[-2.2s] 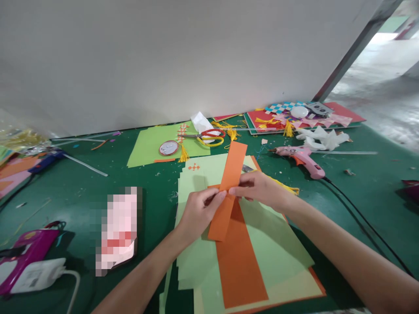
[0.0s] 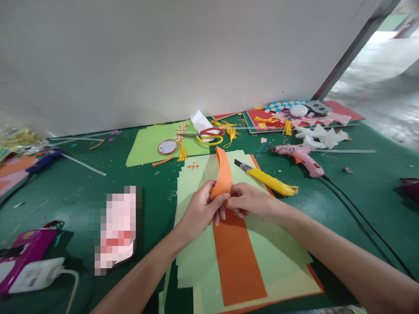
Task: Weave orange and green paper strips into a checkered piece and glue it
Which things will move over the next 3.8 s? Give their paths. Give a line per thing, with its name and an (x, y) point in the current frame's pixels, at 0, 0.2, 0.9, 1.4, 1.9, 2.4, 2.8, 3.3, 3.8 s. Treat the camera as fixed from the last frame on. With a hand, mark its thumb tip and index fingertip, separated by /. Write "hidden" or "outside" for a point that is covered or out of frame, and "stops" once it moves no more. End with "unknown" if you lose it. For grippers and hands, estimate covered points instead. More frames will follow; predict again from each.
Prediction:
narrow folded orange paper strip: (224, 176) (225, 177) (225, 178) (231, 177) (230, 183) (222, 198) (215, 214) (204, 193) (202, 200)
wide orange paper strip: (236, 243) (236, 243) (236, 243) (236, 243) (236, 243) (236, 243) (236, 243) (236, 243) (236, 232)
left hand: (230, 192)/(224, 193) (232, 195)/(227, 192) (231, 195)/(227, 201) (230, 203)/(222, 213) (232, 204)/(227, 215) (232, 206)/(226, 216) (233, 204)/(226, 214) (210, 177)/(210, 188) (210, 176)/(210, 174)
right hand: (229, 206)/(226, 214) (227, 208)/(229, 215) (233, 199)/(230, 202) (236, 193)/(246, 194) (240, 190)/(243, 194) (240, 191)/(243, 194) (239, 191)/(241, 195) (230, 186)/(229, 180) (230, 195)/(232, 192)

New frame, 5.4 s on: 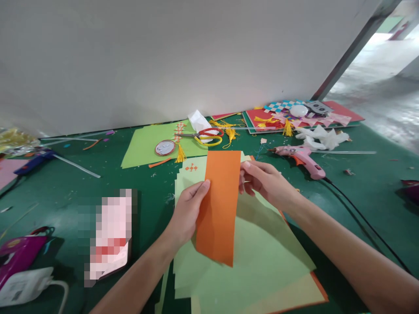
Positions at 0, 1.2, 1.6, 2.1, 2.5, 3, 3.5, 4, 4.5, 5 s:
wide orange paper strip: (219, 207) (222, 235) (222, 239) (220, 243) (219, 243) (219, 243) (219, 244) (219, 244) (220, 242) (224, 229)
left hand: (213, 183)/(220, 187) (235, 203)/(239, 204) (235, 200)/(236, 211) (234, 200)/(238, 213) (233, 199)/(238, 212) (233, 199)/(239, 215) (232, 200)/(238, 215) (232, 200)/(238, 218) (229, 196)/(235, 215) (219, 188)/(227, 185)
right hand: (242, 164)/(239, 179) (228, 178)/(231, 193) (226, 182)/(232, 195) (227, 181)/(234, 197) (228, 181)/(234, 198) (227, 181)/(235, 198) (227, 181)/(235, 197) (227, 181)/(235, 197) (229, 177)/(232, 190) (219, 188)/(233, 207)

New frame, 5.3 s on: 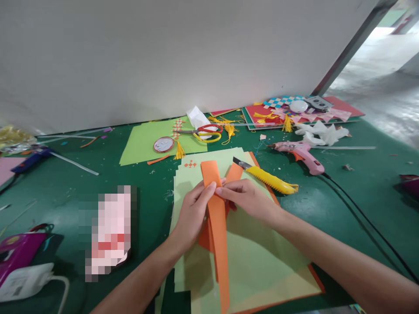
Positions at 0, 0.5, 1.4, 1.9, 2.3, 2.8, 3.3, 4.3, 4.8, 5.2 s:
wide orange paper strip: (218, 229) (213, 215) (223, 192) (224, 192) (216, 185) (210, 180) (216, 170) stops
left hand: (216, 184)/(224, 180) (206, 178)/(217, 181) (226, 196)/(213, 214) (227, 196)/(217, 216) (220, 188)/(206, 207) (212, 184)/(192, 201) (217, 186)/(203, 203) (222, 190)/(211, 207) stops
right hand: (216, 188)/(234, 204) (214, 198)/(230, 210) (222, 186)/(224, 195) (221, 186)/(223, 195) (223, 181)/(227, 196) (214, 201)/(232, 210) (218, 192)/(234, 203) (219, 197)/(235, 209) (220, 196)/(235, 208) (220, 200)/(230, 213)

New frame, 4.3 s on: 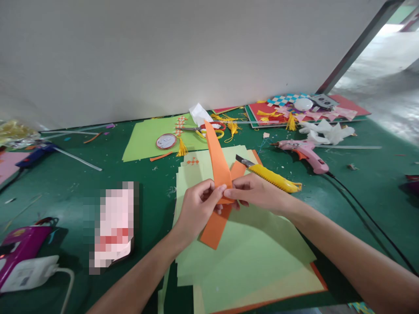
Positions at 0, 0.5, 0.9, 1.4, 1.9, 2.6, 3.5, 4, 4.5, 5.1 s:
wide orange paper strip: (220, 166) (220, 162) (220, 164) (220, 162) (221, 164) (229, 167) (236, 167) (225, 177) (228, 185) (226, 192)
left hand: (226, 187)/(214, 203) (226, 187)/(214, 202) (227, 187)/(214, 202) (228, 187)/(215, 202) (228, 188)/(215, 202) (232, 194)/(219, 206) (236, 199)/(222, 211) (224, 187)/(209, 205) (227, 191)/(212, 207) (229, 192)/(209, 207)
right hand: (222, 194)/(238, 206) (223, 193)/(238, 204) (223, 196)/(233, 210) (224, 195)/(233, 210) (226, 200)/(237, 213) (231, 185)/(245, 193) (239, 171)/(248, 178) (229, 184)/(237, 188) (230, 182)/(241, 185) (231, 178)/(242, 184)

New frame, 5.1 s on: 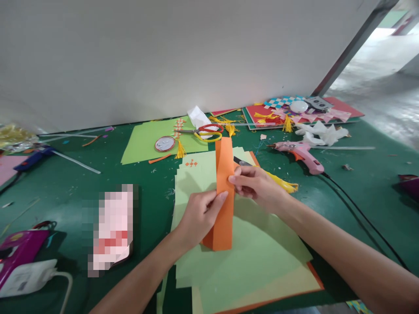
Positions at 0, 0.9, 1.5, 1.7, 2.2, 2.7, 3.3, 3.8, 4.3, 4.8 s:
wide orange paper strip: (224, 194) (222, 207) (222, 211) (222, 211) (222, 211) (223, 214) (221, 226) (221, 232) (222, 233) (221, 243)
right hand: (228, 179)/(239, 185) (225, 185)/(235, 190) (224, 188)/(229, 193) (224, 188)/(229, 193) (224, 187)/(229, 193) (227, 182)/(235, 189) (225, 185)/(235, 193) (223, 187)/(233, 197) (228, 181)/(240, 190) (227, 185)/(236, 194)

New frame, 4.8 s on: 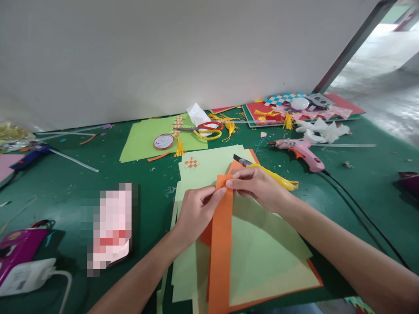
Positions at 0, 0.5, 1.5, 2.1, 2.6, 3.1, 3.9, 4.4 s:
wide orange paper strip: (221, 242) (217, 238) (217, 247) (214, 250) (229, 238) (232, 240) (226, 218) (219, 200)
left hand: (224, 189)/(203, 205) (221, 187)/(200, 203) (233, 201)/(223, 211) (237, 208)/(221, 218) (228, 190)/(227, 196) (222, 186)/(216, 199) (223, 186)/(210, 200) (221, 186)/(213, 198)
right hand: (227, 183)/(236, 192) (227, 187)/(236, 192) (236, 199)/(242, 199) (249, 184)/(251, 184) (227, 186)/(231, 191) (226, 193)/(233, 196) stops

